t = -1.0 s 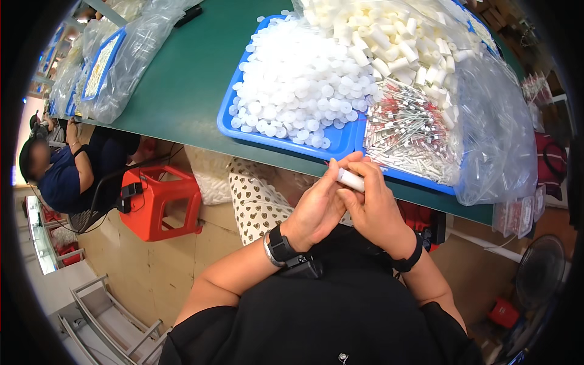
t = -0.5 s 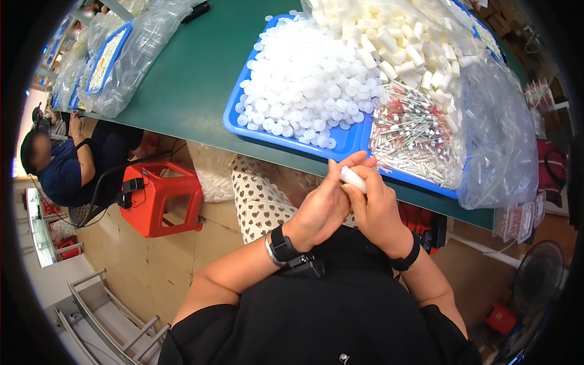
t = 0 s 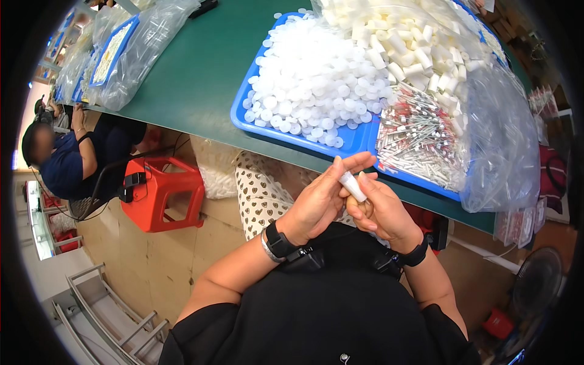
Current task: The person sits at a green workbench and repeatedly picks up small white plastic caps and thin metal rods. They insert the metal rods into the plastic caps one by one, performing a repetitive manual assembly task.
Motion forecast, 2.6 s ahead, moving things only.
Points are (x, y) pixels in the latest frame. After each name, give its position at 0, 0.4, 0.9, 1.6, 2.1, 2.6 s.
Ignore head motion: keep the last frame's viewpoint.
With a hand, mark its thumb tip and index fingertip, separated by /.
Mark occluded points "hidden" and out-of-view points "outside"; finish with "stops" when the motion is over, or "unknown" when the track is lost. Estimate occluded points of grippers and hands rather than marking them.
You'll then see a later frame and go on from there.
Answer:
white cylindrical plastic cap assembly: (352, 186) (345, 187) (331, 193) hidden hidden hidden
left hand: (337, 156)/(368, 156) (335, 166)/(361, 160) (306, 186)/(318, 195) (302, 149)/(311, 156) (302, 162)/(310, 169) (329, 156)/(333, 156)
right hand: (365, 173)/(344, 194) (344, 191)/(342, 189) (329, 202)/(332, 187) (341, 188)/(345, 177) (374, 181)/(376, 173) (342, 195)/(340, 189)

